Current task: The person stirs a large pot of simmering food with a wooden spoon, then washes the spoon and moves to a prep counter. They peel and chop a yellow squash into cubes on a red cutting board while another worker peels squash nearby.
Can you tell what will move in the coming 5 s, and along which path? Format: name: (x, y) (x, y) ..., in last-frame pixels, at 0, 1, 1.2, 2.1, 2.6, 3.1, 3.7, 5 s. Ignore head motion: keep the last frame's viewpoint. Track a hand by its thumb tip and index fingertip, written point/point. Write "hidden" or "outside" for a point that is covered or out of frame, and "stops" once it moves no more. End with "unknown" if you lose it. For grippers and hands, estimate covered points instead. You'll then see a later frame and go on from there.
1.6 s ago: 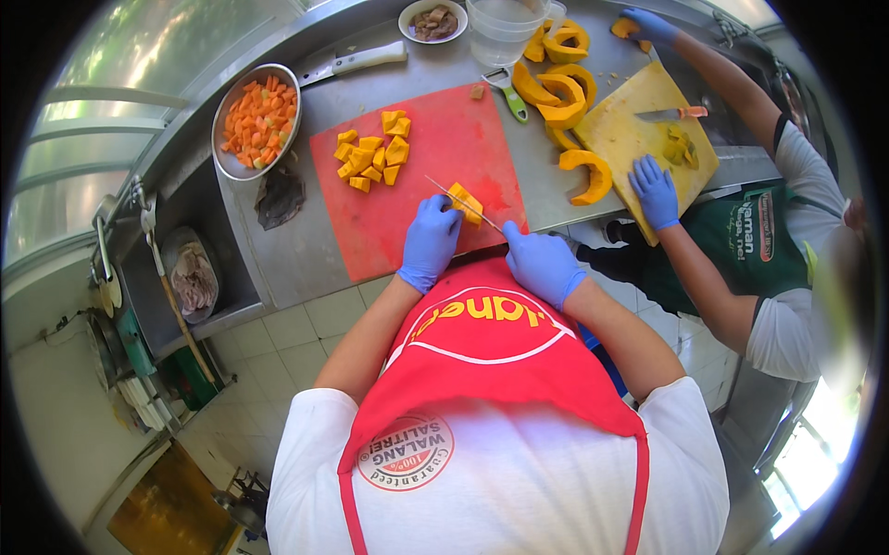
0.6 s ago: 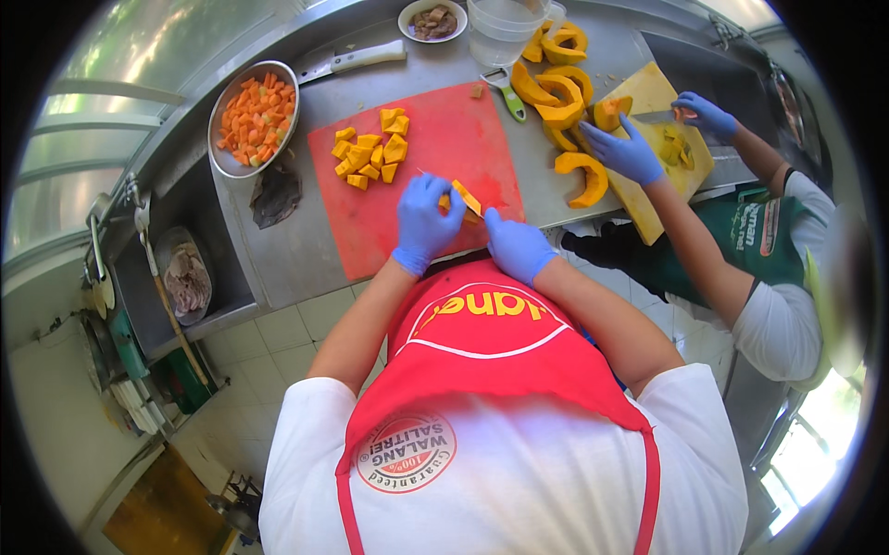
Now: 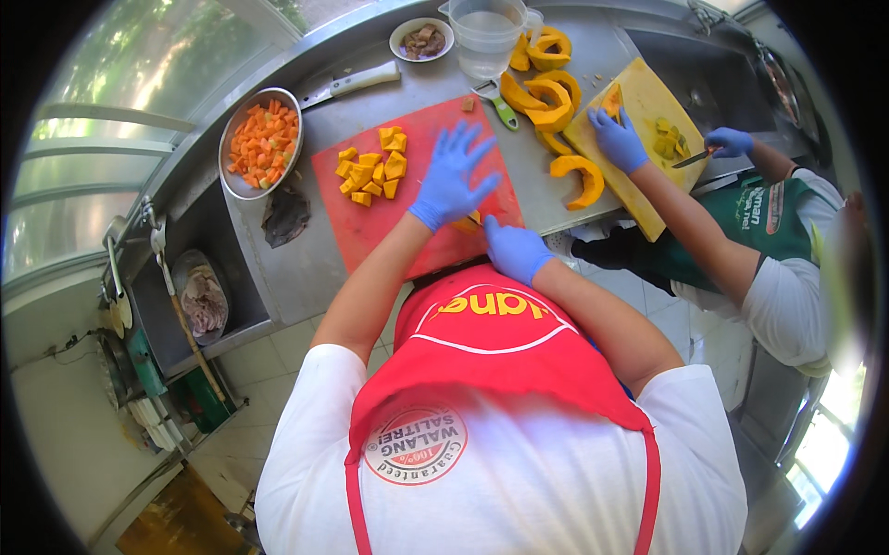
large kitchen knife: (476, 225) (469, 213) (468, 214) (470, 215) (469, 212) (472, 210) (508, 182) (477, 197)
short peeled squash piece: (468, 219) (468, 219) (468, 219) (468, 219) (468, 219) (468, 219) (468, 219) (462, 182)
narrow peeled squash strip: hidden hidden hidden hidden hidden (466, 223) (390, 236) (389, 235)
left hand: (497, 180)/(492, 142) (520, 187)/(518, 138) (516, 188)/(515, 139) (519, 178)/(521, 132) (517, 163)/(502, 113) (453, 225)/(454, 210) (395, 246)/(387, 232) (465, 212)/(461, 209)
right hand: (494, 243)/(494, 230) (495, 243)/(492, 227) (495, 243)/(492, 225) (493, 241)/(493, 222) (493, 238)/(492, 223) (496, 232)/(494, 216) (527, 209)/(530, 202) (507, 232)/(511, 220)

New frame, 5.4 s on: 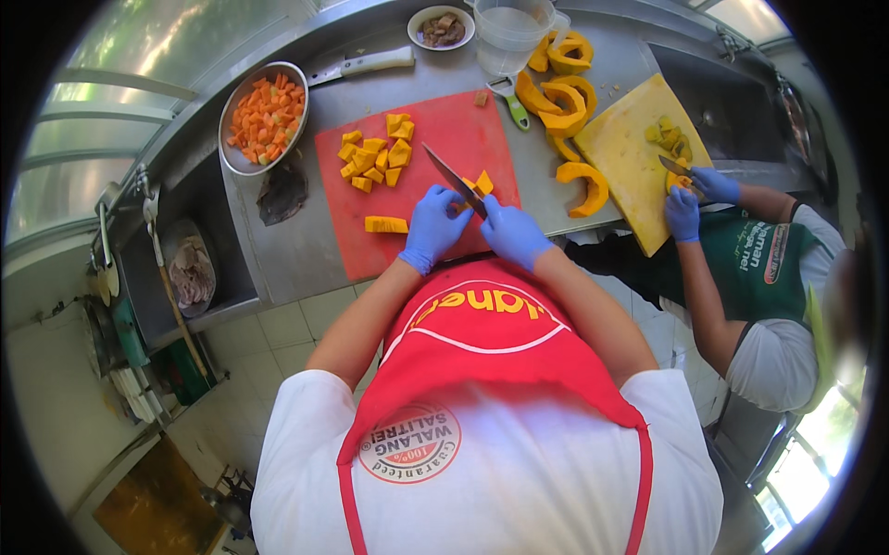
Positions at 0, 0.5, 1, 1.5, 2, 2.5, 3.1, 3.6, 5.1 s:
large kitchen knife: (467, 191) (542, 195) (540, 215) (477, 203) (487, 228) (470, 220) (469, 210) (491, 202) (602, 239)
narrow peeled squash strip: (386, 225) (386, 225) (391, 225) (460, 214) (465, 212) (460, 213) (451, 227) hidden hidden
left hand: (469, 213)/(461, 195) (486, 189)/(494, 172) (378, 204)/(375, 193) (451, 232)/(448, 229) (460, 221)/(456, 218) (455, 230)/(451, 225) (464, 234)/(447, 202) (454, 211)/(450, 207) (576, 188)/(583, 168)
right hand: (486, 221)/(491, 209) (550, 229)/(555, 215) (549, 247)/(551, 233) (507, 237)/(509, 225) (517, 259)/(519, 247) (502, 250)/(504, 234) (492, 236)/(493, 223) (515, 231)/(518, 220) (596, 277)/(598, 267)

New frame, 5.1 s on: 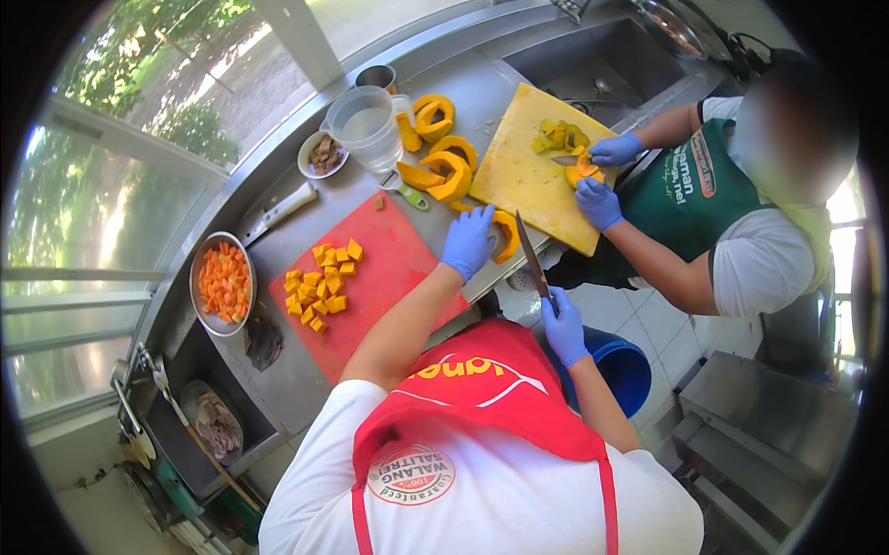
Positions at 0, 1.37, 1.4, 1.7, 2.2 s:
large kitchen knife: (535, 266) (465, 242) (461, 254) (426, 306) (418, 305)
crescent squash slice: (508, 233) (447, 262) (437, 271) (400, 301) (395, 300)
left hand: (492, 235)/(489, 214) (445, 292)/(437, 274) (437, 298)/(427, 281) (410, 324)/(398, 314) (410, 319)/(405, 316)
right hand: (545, 302)/(545, 292) (490, 272)/(491, 267) (486, 278)/(487, 272) (465, 322)/(461, 310) (456, 318)/(454, 310)

